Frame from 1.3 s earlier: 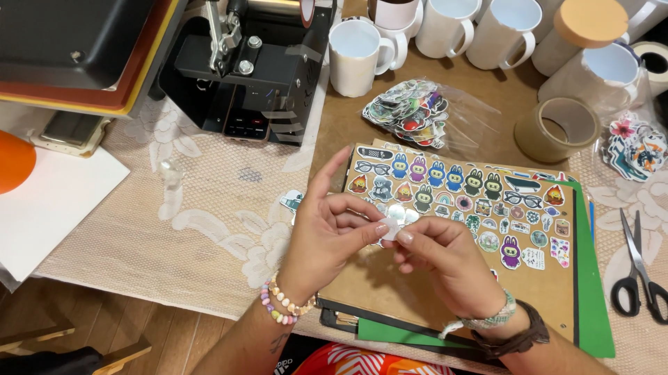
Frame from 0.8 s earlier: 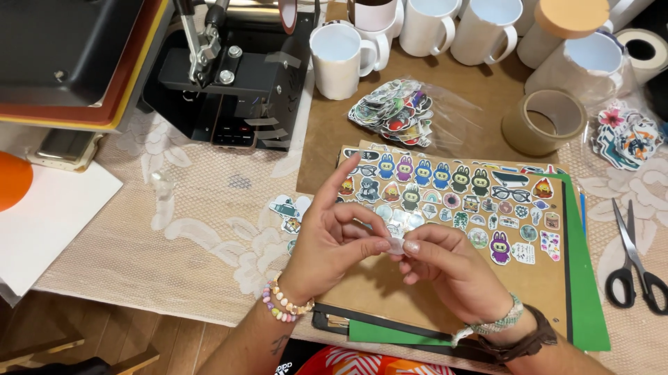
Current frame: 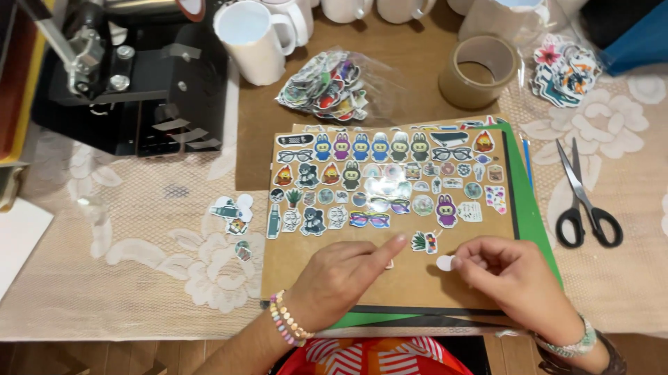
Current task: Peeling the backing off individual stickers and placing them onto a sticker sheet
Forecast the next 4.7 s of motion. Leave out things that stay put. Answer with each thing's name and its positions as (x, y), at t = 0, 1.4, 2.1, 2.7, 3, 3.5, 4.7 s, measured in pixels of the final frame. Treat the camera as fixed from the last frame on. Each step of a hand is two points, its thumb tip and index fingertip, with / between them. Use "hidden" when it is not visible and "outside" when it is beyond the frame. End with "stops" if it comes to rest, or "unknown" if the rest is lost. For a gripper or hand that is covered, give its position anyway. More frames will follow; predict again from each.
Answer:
round pink sticker with white back: (445, 262) hidden (428, 269) (435, 265) (438, 263) (429, 264) (420, 256)
left hand: (381, 261)/(401, 237) (391, 265)/(398, 251) (402, 250)/(406, 245) (433, 271)/(429, 270) (429, 264)/(433, 256) (419, 270)/(426, 258) (414, 262)/(417, 248)
right hand: (455, 262)/(455, 272) (412, 261)/(409, 254) (460, 266)/(448, 258) (468, 280)/(458, 277) (447, 278)/(447, 274) (437, 271)/(436, 273) (443, 257)/(438, 254)

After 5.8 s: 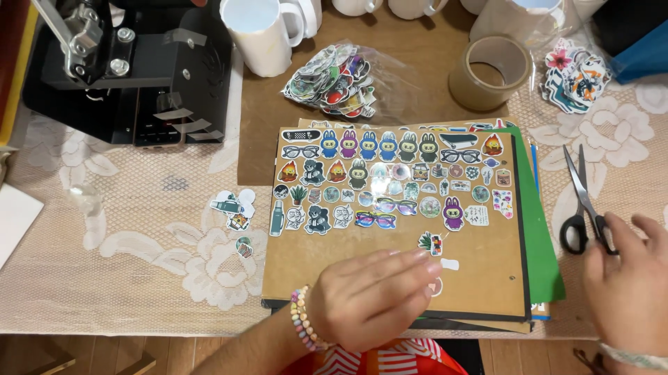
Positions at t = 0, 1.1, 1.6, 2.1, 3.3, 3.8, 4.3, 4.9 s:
black-handled scissors: (584, 206) (590, 267) (457, 281) (453, 275) (451, 280) (503, 274) (458, 273) (445, 261)
round pink sticker with white back: hidden (446, 258) (443, 252) (442, 250) (441, 256) (442, 264) (429, 250) (433, 245)
left hand: (425, 297)/(427, 295) (442, 266)/(435, 254) (449, 258)/(439, 276) (448, 252)/(440, 273) (447, 261)/(437, 276) (441, 267)/(432, 268) (438, 254)/(422, 259) (434, 249)/(431, 257)
right hand: (601, 246)/(608, 217) (532, 293)/(552, 270) (421, 300)/(435, 299) (418, 292)/(433, 294) (421, 297)/(434, 301) (449, 294)/(468, 291) (414, 291)/(428, 287) (411, 285)/(423, 284)

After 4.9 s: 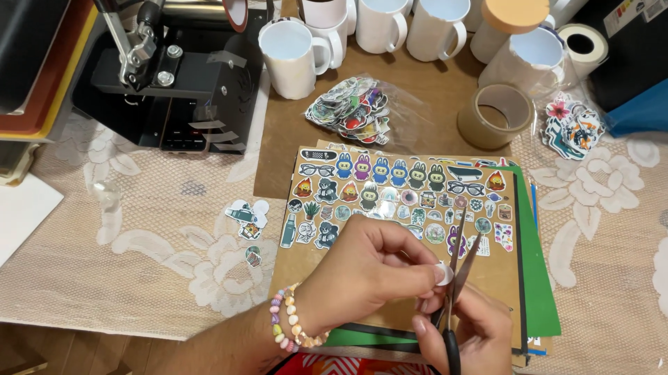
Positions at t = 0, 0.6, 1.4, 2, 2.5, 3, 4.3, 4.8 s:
black-handled scissors: (450, 292) (447, 290) (446, 300) (445, 303) (591, 262) (597, 256) hidden hidden
round pink sticker with white back: (444, 274) (442, 270) (437, 278) (436, 281) (400, 274) stops
left hand: (443, 278)/(439, 285) (442, 274)/(438, 279) (440, 280)/(431, 286) (434, 283)/(430, 283) (397, 279)/(393, 277) (309, 238)/(309, 228) (170, 128)/(177, 116) (203, 116)/(206, 116)
right hand: (416, 313)/(428, 313) (417, 307)/(426, 304) (414, 322)/(413, 300) (414, 321)/(426, 323) (551, 272)/(593, 256) (564, 275)/(582, 259) unknown

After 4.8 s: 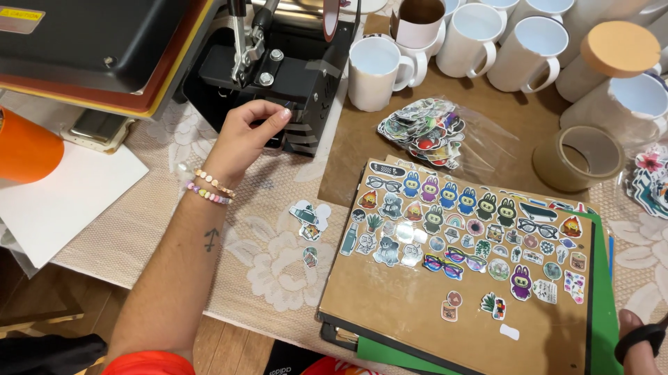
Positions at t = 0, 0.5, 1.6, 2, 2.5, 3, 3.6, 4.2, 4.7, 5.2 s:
black-handled scissors: hidden (648, 306) (476, 318) (484, 317) (480, 315) (496, 305) (496, 307) (504, 301) outside outside
small strip of clear tape: hidden (291, 112) (463, 241) (454, 247) (453, 245) (454, 244) (455, 242) (466, 240) (454, 294) (454, 312)
left hand: (287, 114)/(289, 115) (290, 118)/(287, 118) (444, 242)/(445, 239) (455, 253)/(456, 249) (455, 251)/(459, 248) (433, 237)/(442, 163) (445, 245)/(475, 182) (457, 243)/(459, 140) (447, 293)/(441, 206) (452, 312)/(441, 227)

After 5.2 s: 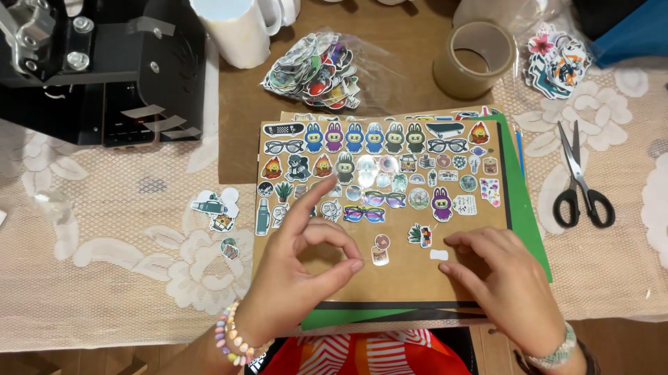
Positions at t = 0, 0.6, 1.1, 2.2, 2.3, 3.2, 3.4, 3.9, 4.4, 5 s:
small rectangular sticker with white back: (438, 255) (438, 255) (435, 256) (375, 267) (375, 263) (379, 268) (380, 269) (383, 272) (384, 276) (434, 231)
small strip of clear tape: (364, 261) (381, 278) (384, 287) (366, 258) (366, 256) (372, 268) (373, 269) (377, 270) (372, 267) (370, 270)
left hand: (363, 262)/(333, 178) (380, 281)/(356, 195) (384, 289)/(361, 202) (364, 264)/(329, 178) (363, 262)/(336, 179) (371, 274)/(344, 185) (374, 275)/(342, 183) (378, 274)/(350, 187) (372, 267)/(334, 182) (365, 273)/(353, 226)
right hand: (443, 268)/(449, 245) (442, 265)/(451, 252) (444, 263)/(452, 259) (381, 279)/(392, 258) (380, 270)/(392, 253) (381, 271)/(393, 255) (380, 272)/(392, 256) (381, 274)/(392, 260) (383, 278)/(397, 264) (433, 231)/(442, 218)

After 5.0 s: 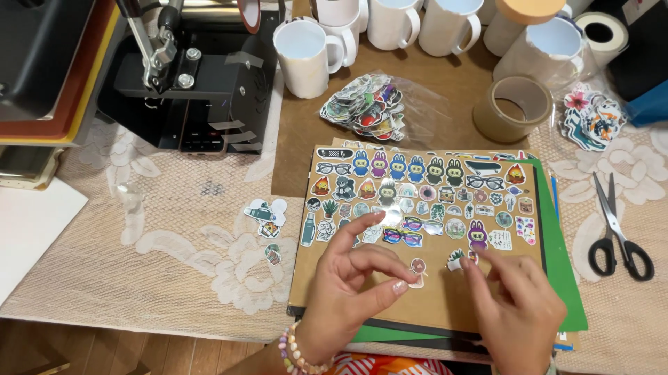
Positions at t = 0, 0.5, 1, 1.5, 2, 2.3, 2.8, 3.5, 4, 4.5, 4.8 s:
small strip of clear tape: (413, 283) (416, 280) (430, 273) (413, 291) (412, 292) (414, 287) (410, 287) (412, 283) (414, 282) (412, 282) (425, 283)
left hand: (409, 285)/(400, 241) (405, 287)/(400, 274) (387, 279)/(343, 230) (366, 353)/(401, 312) (390, 329)/(408, 305) (359, 374)/(403, 307) (401, 363)/(399, 309) (403, 282)/(379, 198) (409, 282)/(392, 202) (403, 279)/(403, 221) (379, 249)/(389, 213)
right hand: (468, 259)/(478, 248) (426, 281)/(428, 270) (435, 274)/(434, 279) (415, 293)/(419, 298) (415, 290)/(418, 297) (420, 285)/(415, 294) (417, 289)/(408, 287) (422, 294)/(417, 286) (425, 293)/(424, 286) (440, 314)/(428, 288) (431, 288)/(429, 290)

